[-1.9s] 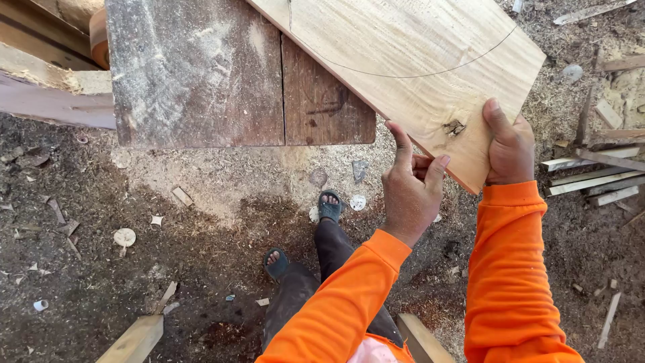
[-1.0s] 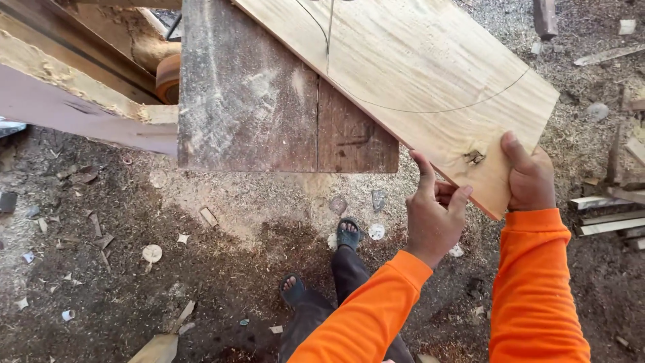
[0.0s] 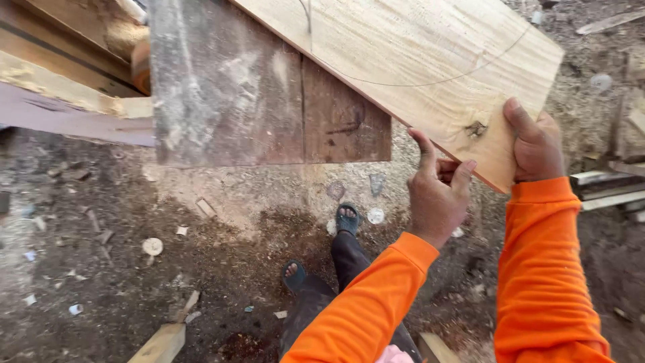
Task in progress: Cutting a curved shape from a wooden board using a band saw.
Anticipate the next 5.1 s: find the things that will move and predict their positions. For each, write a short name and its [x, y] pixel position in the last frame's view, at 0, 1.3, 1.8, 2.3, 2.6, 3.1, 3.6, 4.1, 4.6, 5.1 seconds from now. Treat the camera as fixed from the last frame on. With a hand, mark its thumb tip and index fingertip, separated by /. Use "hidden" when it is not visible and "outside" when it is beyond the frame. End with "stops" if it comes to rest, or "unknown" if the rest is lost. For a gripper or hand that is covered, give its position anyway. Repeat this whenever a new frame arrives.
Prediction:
large pale wooden board with pencil curves: [418, 63] [420, 59] [423, 55] [421, 50] [421, 48] [419, 45] [416, 44] [413, 41] [429, 22] [434, 16]
narrow curved wooden offcut: hidden hidden hidden hidden hidden hidden hidden [269, 6] [269, 6] outside
left hand: [472, 160]/[407, 127] [473, 158]/[406, 126] [475, 153]/[409, 119] [474, 140]/[409, 110] [474, 135]/[407, 106] [474, 129]/[408, 101] [471, 127]/[404, 100] [467, 127]/[400, 100] [436, 198]/[421, 167] outside
right hand: [516, 104]/[507, 94] [516, 97]/[507, 91] [518, 93]/[508, 87] [516, 78]/[505, 75] [515, 74]/[505, 71] [514, 65]/[503, 62] [511, 65]/[500, 65] [508, 63]/[499, 65] [516, 99]/[509, 95] [514, 143]/[509, 135]

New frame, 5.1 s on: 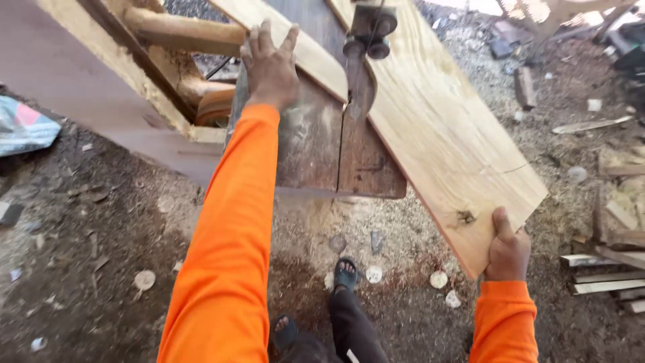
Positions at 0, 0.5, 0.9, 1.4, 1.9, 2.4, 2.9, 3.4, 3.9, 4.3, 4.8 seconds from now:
large pale wooden board with pencil curves: [433, 111] [435, 113] [419, 109] [442, 81] [451, 102] [459, 119] [466, 134] [467, 189] [476, 181] [471, 190] [574, 210]
narrow curved wooden offcut: [282, 38] [279, 40] [253, 84] [291, 280] [293, 233] hidden hidden hidden hidden hidden hidden
left hand: [288, 50]/[289, 20] [309, 43]/[295, 35] [292, 98]/[246, 62] [307, 336]/[255, 308] outside [343, 296]/[337, 293] [416, 276]/[390, 251] [391, 281]/[384, 281] [396, 272]/[387, 267] [365, 298]/[351, 306] [423, 291]/[406, 276]
right hand: [502, 207]/[498, 202] [495, 223]/[495, 214] [489, 221]/[486, 216] [364, 183]/[356, 177] [264, 262]/[256, 265] outside [485, 268]/[477, 263] [506, 342]/[461, 319] [484, 266]/[482, 249] [485, 215]/[475, 211] [613, 246]/[586, 251]

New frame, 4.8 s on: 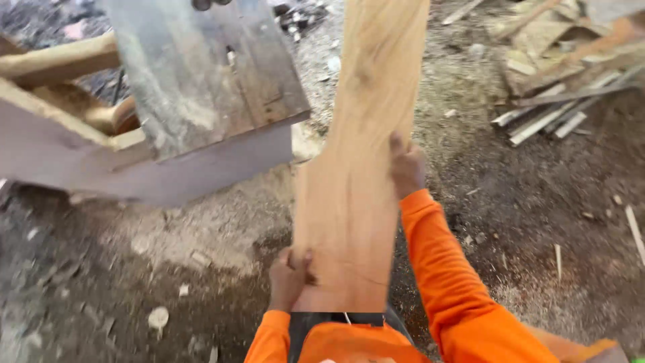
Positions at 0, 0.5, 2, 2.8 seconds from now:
large pale wooden board with pencil curves: [368, 121] [434, 149] [398, 172] [362, 128]
left hand: [310, 254]/[297, 250] [425, 186]/[422, 189] [281, 207]/[292, 206] [287, 192]/[291, 197]
right hand: [395, 132]/[393, 147] [544, 288]/[543, 294] unknown

